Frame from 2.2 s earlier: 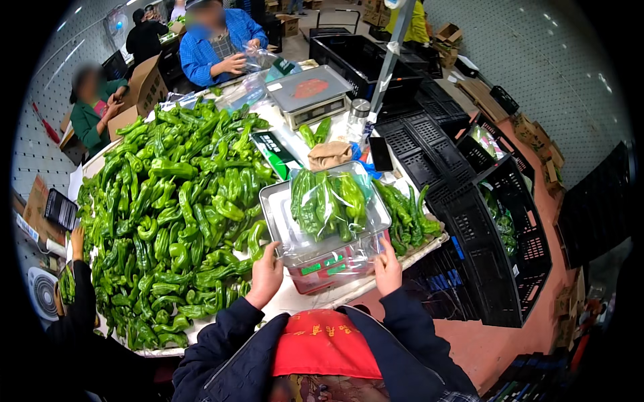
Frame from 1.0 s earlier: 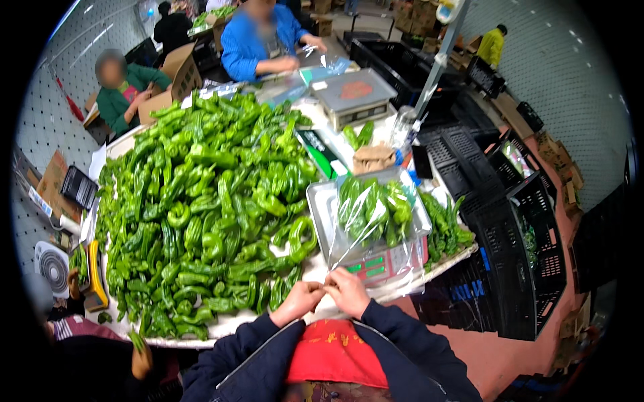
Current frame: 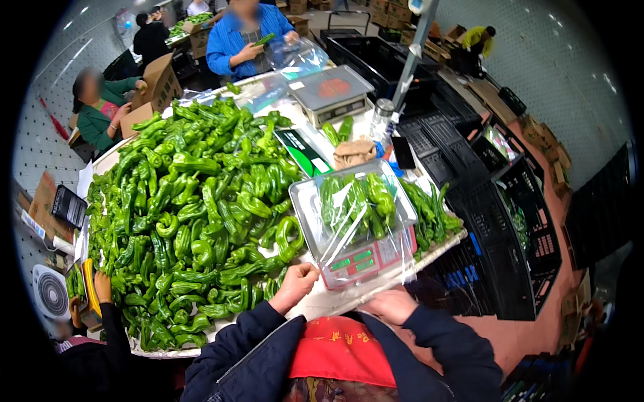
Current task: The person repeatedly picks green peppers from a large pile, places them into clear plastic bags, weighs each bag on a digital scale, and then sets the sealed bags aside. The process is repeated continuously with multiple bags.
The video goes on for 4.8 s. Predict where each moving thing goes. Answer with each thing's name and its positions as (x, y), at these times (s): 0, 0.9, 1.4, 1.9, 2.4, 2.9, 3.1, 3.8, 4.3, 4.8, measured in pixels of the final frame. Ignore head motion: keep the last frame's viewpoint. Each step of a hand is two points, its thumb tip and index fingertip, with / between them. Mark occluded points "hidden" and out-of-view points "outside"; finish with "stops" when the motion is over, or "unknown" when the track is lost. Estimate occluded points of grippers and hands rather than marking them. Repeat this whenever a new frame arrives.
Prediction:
filled clear bag of green peppers: (359, 213) (354, 212) (354, 207) (351, 206) (355, 198) (362, 198) (353, 197) (339, 218) (337, 242) (362, 249)
left hand: (319, 271)/(317, 281) (325, 272)/(343, 256) (311, 217)/(317, 230) (318, 215)/(311, 209) (382, 229)/(390, 207) (367, 214)/(375, 193) (341, 219)/(338, 195) (305, 204)/(336, 204) (302, 230)/(333, 231) (324, 236)/(352, 242)
right hand: (379, 309)/(375, 308) (392, 260)/(392, 238) (398, 211)/(396, 223) (390, 211)/(394, 218) (422, 224)/(425, 217) (385, 208)/(393, 195) (378, 197)/(385, 197) (324, 226)/(330, 218) (390, 214)/(382, 207) (399, 251)/(395, 240)

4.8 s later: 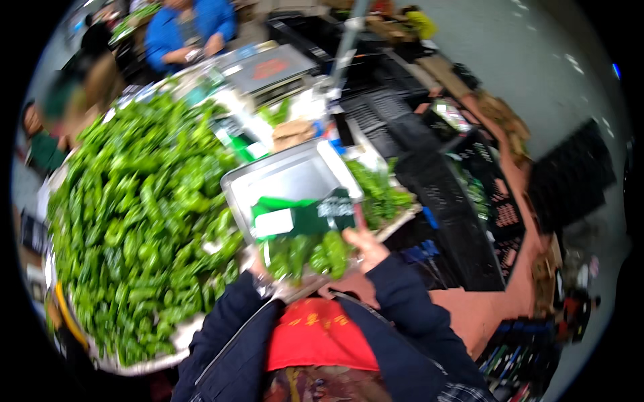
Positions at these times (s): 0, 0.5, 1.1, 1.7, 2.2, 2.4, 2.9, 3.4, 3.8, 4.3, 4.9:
filled clear bag of green peppers: (305, 234) (415, 226) (485, 231) (486, 216) (486, 216) (486, 216) (486, 216) (486, 216) (486, 216) (486, 216) hidden
clear plastic bag with green label: (240, 139) (240, 139) (240, 139) (240, 139) (240, 139) (240, 139) (240, 139) (241, 144) (232, 96) (235, 240) (177, 255)
left hand: (264, 224)/(293, 227) (357, 205)/(373, 210) (382, 214)/(390, 224) (358, 228)/(367, 232) (261, 258)/(271, 257) (247, 270)/(244, 263) (249, 267)/(232, 247) (246, 271)/(230, 252) (248, 267)/(225, 247) (237, 269)/(174, 224) (150, 264)/(156, 267)
right hand: (345, 232)/(340, 221) (446, 245)/(437, 239) (504, 235)/(509, 242) (480, 186)/(474, 181) (302, 195)/(294, 195) (268, 186)/(262, 187) (247, 155)/(253, 142) (247, 149)/(249, 148) (230, 101)/(226, 102) (235, 248)/(230, 256) (252, 261)/(238, 261)

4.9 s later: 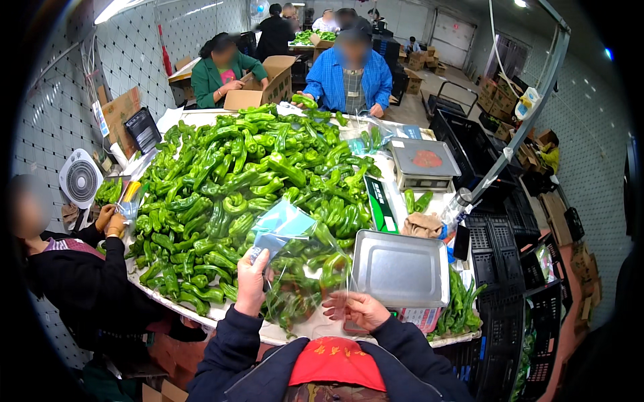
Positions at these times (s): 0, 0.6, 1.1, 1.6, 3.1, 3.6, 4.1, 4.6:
clear plastic bag with green label: (297, 261) (306, 261) (321, 282) (326, 282) (281, 274) (234, 310) (201, 304) (222, 288)
left hand: (265, 250)/(266, 255) (335, 294)/(328, 273) (340, 302)/(343, 290) (347, 294)/(344, 293) (282, 300)/(285, 304) (243, 338)/(243, 336) (209, 318)/(214, 320) (242, 308)/(245, 310)
right hand: (346, 303)/(331, 296) (365, 289)/(359, 290) (360, 300)/(353, 306) (395, 299)/(393, 294) (307, 297)/(312, 258) (283, 310)/(261, 287) (282, 247)/(277, 234) (302, 207)/(291, 200)

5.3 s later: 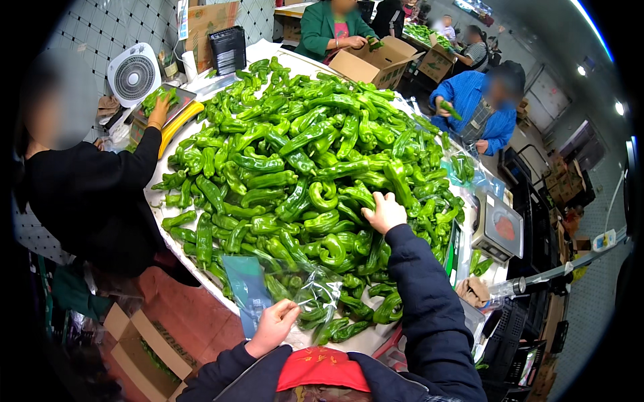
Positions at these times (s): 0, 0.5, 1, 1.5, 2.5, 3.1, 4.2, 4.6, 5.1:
clear plastic bag with green label: (280, 291) (275, 299) (296, 308) (298, 331) (281, 330) (250, 340) (309, 326) (306, 332) (314, 327)
long green pepper: (374, 186) (379, 193) (336, 328) (317, 313) (306, 316) (254, 337) hidden hidden hidden
green pepper: hidden hidden hidden hidden (331, 325) (308, 317) (328, 332) (330, 333) (334, 332)
left hand: (298, 310)/(298, 311) (300, 310)/(302, 311) (319, 323)/(321, 315) (334, 347)/(338, 338) (258, 314)/(273, 309) (193, 322)/(210, 311) (327, 341)/(329, 333) stops
right hand: (363, 211)/(376, 197) (384, 210)/(382, 199) (347, 346)/(342, 321) (331, 342)/(327, 320) (352, 308)/(359, 293) (325, 323)/(318, 305) (342, 342)/(334, 326) (333, 356)/(324, 338) (337, 351)/(335, 331)

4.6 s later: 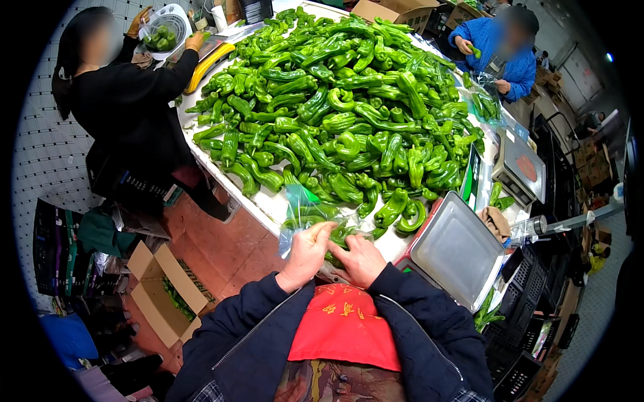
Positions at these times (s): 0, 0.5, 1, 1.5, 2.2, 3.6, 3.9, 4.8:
clear plastic bag with green label: (314, 219) (322, 212) (316, 218) (295, 237) (258, 215) (304, 218) (309, 222) (310, 224)
green pepper: (342, 236) (345, 233) (319, 231) hidden hidden hidden hidden hidden
pair of green peppers: hidden hidden hidden hidden (331, 234) (350, 246) (360, 244) (311, 246)
left hand: (330, 227)/(338, 224) (332, 230)/(335, 225) (341, 246)/(344, 240) (251, 203)/(272, 206) (204, 194)/(226, 191) (334, 220)/(343, 219) (347, 244)/(351, 235) (354, 238)/(359, 229)
right hand: (342, 262)/(334, 237) (346, 254)/(345, 227) (335, 255)/(331, 239) (332, 244)/(325, 235) (318, 259)/(316, 232) (365, 245)/(361, 234) (364, 240)/(362, 233) (331, 234)/(329, 231)

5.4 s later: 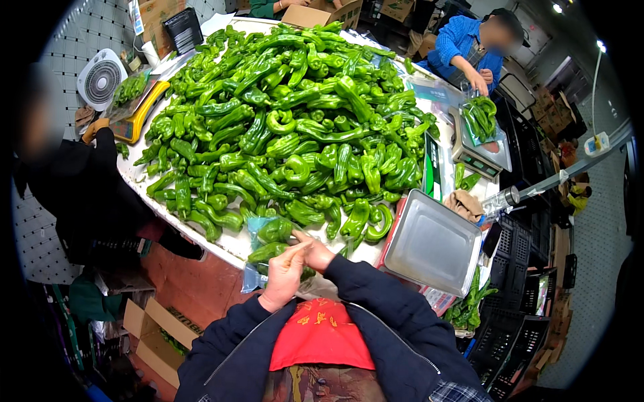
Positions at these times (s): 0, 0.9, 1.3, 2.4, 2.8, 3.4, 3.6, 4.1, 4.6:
clear plastic bag with green label: (272, 249) (289, 245) (287, 243) (272, 252) (270, 252) (271, 253) (274, 254) stops
tapered green pepper: hidden (316, 163) (316, 163) (344, 263) (324, 265) (324, 273) (282, 280) (273, 285) (277, 286)
left hand: (303, 253)/(309, 245) (304, 246)/(310, 246) (304, 245)/(310, 244) (320, 250)/(324, 243) (316, 252)/(319, 243) (318, 252)/(321, 246) (334, 266)/(334, 263) stops
right hand: (288, 249)/(288, 233) (322, 194)/(311, 162) (321, 188)/(313, 165) (355, 265)/(340, 258) (326, 258)/(316, 254) (323, 278)/(321, 261) (308, 287)/(301, 268) (317, 280)/(313, 267) (311, 261)/(316, 237)

